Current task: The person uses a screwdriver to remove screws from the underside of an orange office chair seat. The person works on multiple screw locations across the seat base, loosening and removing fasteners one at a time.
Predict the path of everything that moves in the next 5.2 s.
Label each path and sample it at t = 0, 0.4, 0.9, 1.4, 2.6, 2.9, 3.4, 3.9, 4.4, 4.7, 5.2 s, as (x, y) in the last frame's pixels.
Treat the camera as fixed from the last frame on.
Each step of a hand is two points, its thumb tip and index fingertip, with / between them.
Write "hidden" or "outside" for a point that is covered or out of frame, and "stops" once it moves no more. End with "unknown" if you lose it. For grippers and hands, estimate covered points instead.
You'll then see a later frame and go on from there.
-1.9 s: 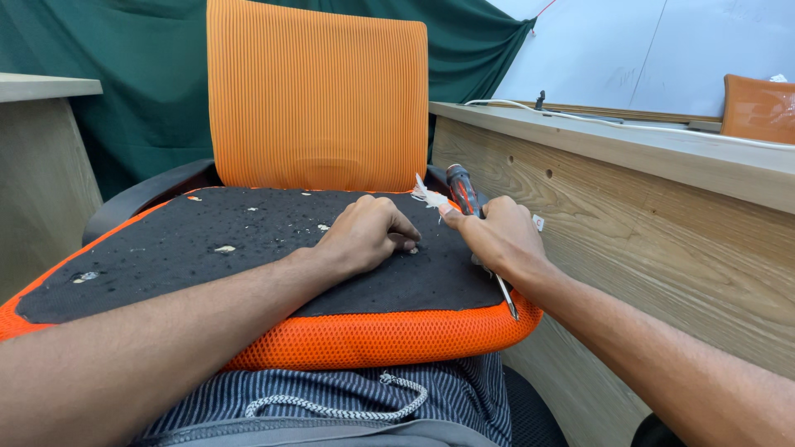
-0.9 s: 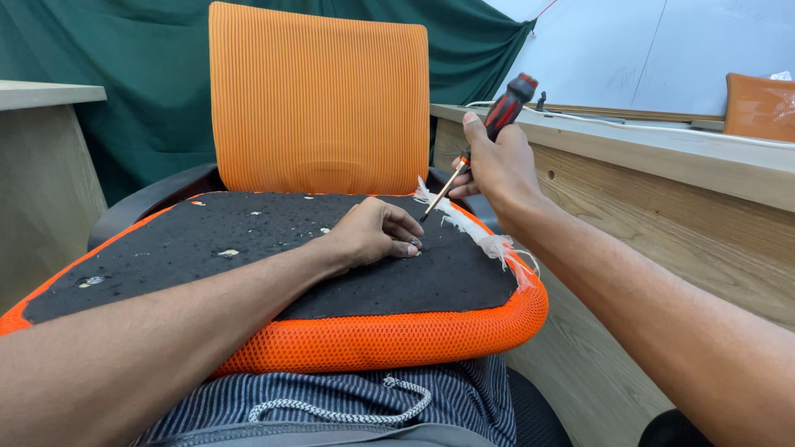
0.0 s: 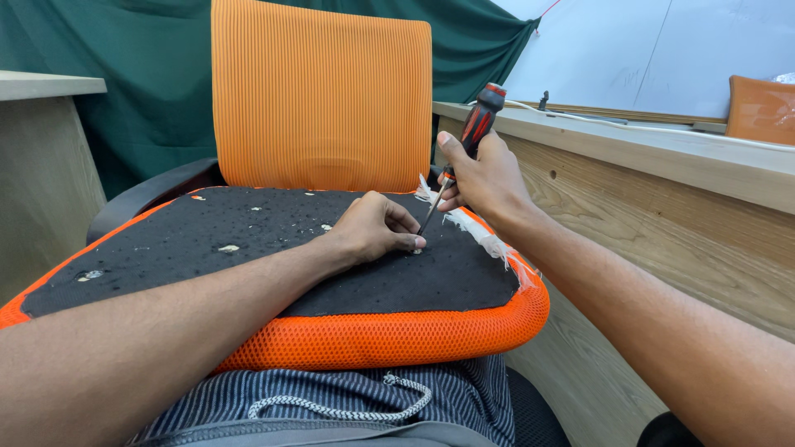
red and black screwdriver: (462, 151) (462, 154) (455, 151) (440, 148) (445, 150) (440, 151) (443, 150) (438, 148) (434, 148) (443, 151) (436, 150)
left hand: (421, 246)/(415, 233) (418, 244)/(415, 231) (425, 239)/(419, 225) (425, 231)/(420, 227) (428, 219)/(425, 217) (429, 221)/(418, 218) (419, 220)/(425, 218) (422, 214)/(426, 219) (423, 211)/(426, 227) (423, 214)/(423, 222) (424, 213)/(422, 220)
right hand: (443, 134)/(453, 157) (441, 135)/(455, 159) (431, 148)/(458, 132) (425, 132)/(445, 126) (432, 158)/(440, 146) (424, 156)/(432, 145) (426, 164)/(443, 165) (435, 157)/(440, 143) (428, 151)/(424, 139) (430, 156)/(447, 143) (428, 161)/(442, 147)

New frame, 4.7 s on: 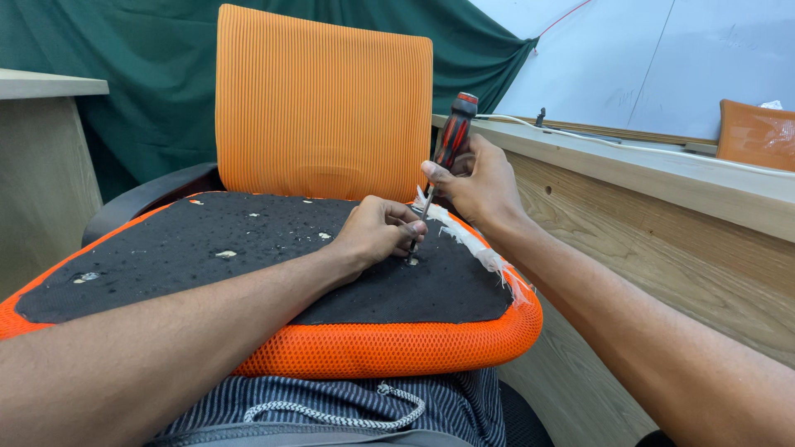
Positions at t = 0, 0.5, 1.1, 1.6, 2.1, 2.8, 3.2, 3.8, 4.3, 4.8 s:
red and black screwdriver: (443, 165) (437, 163) (433, 161) (426, 160) (431, 164) (431, 165) (436, 164) stops
right hand: (431, 170)/(447, 157) (429, 174)/(443, 161) (419, 175)/(433, 161) (422, 169)/(413, 155) (416, 167)/(420, 157) (416, 174)/(437, 168) (425, 175)/(428, 162) stops

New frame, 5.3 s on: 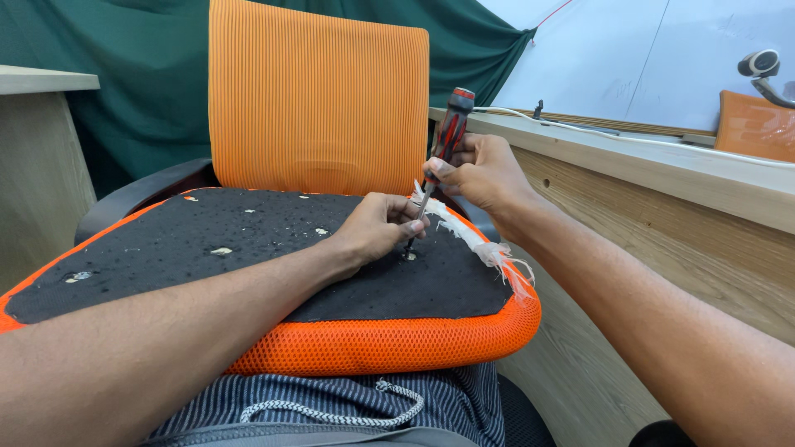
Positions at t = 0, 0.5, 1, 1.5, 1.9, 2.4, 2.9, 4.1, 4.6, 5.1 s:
right hand: (429, 163)/(432, 161) (426, 163)/(418, 155) (423, 167)/(431, 171) (426, 157)/(431, 156) (423, 165)/(419, 147) (427, 167)/(436, 169) (423, 171)/(431, 161) (432, 166)/(434, 160) (434, 170)/(432, 165) (434, 170)/(433, 167)

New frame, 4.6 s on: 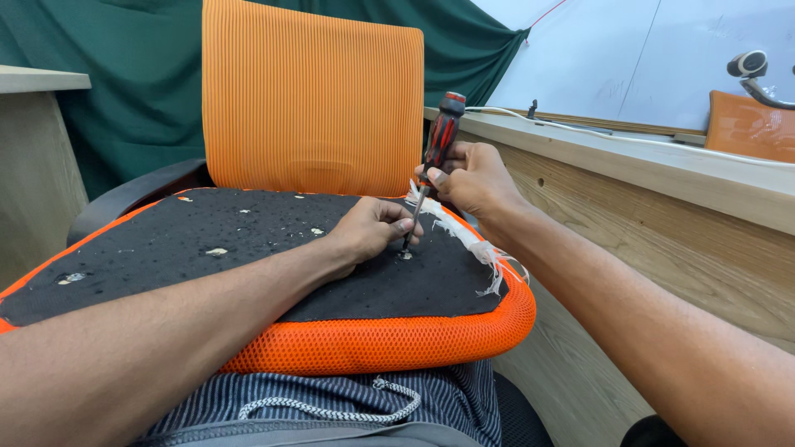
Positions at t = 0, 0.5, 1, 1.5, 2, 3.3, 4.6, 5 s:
right hand: (428, 169)/(426, 164) (427, 169)/(426, 166) (428, 171)/(437, 183) (425, 173)/(434, 171) (429, 179)/(424, 158) (435, 168)/(425, 159) (422, 172)/(435, 168) (431, 166)/(429, 154)

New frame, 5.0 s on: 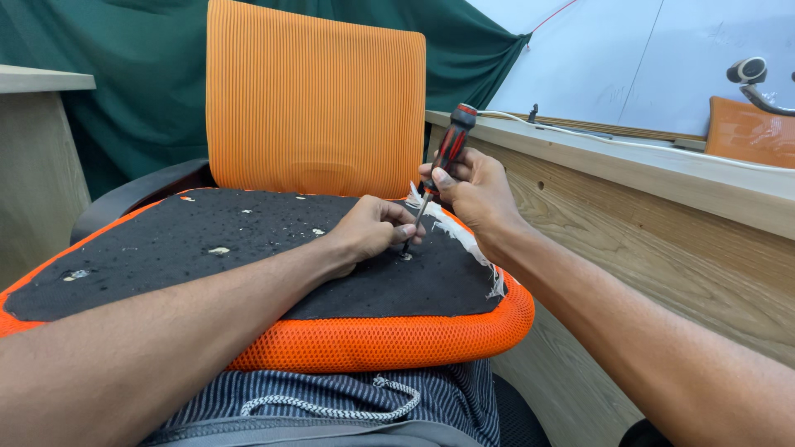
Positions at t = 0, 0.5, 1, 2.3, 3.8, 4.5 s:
right hand: (434, 170)/(432, 158) (433, 177)/(430, 160) (430, 176)/(430, 163) (425, 178)/(424, 169) (424, 190)/(435, 188) (424, 186)/(430, 179)

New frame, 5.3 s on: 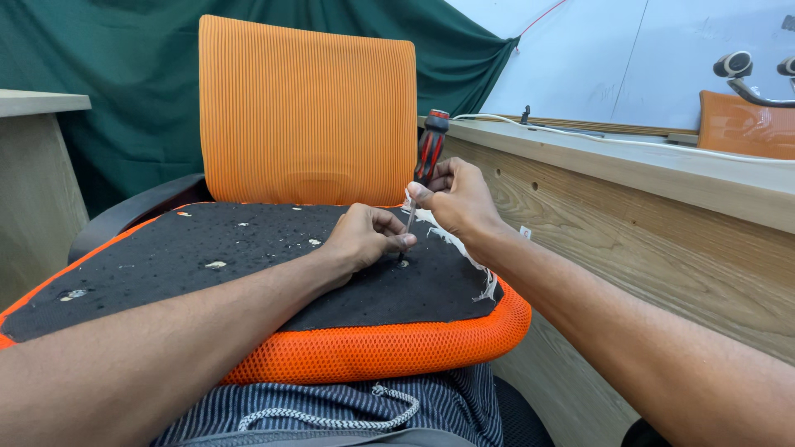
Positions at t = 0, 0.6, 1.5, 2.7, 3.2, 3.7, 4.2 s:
left hand: (413, 242)/(408, 243) (409, 239)/(413, 244) (412, 241)/(409, 238) (408, 242)/(408, 243) (407, 230)/(410, 230) (335, 239)/(325, 217) (323, 263)/(323, 244)
right hand: (415, 188)/(425, 182) (412, 187)/(423, 178) (419, 185)/(427, 175) (421, 185)/(412, 172) (420, 176)/(422, 159) (409, 175)/(418, 176) (411, 175)/(413, 192)

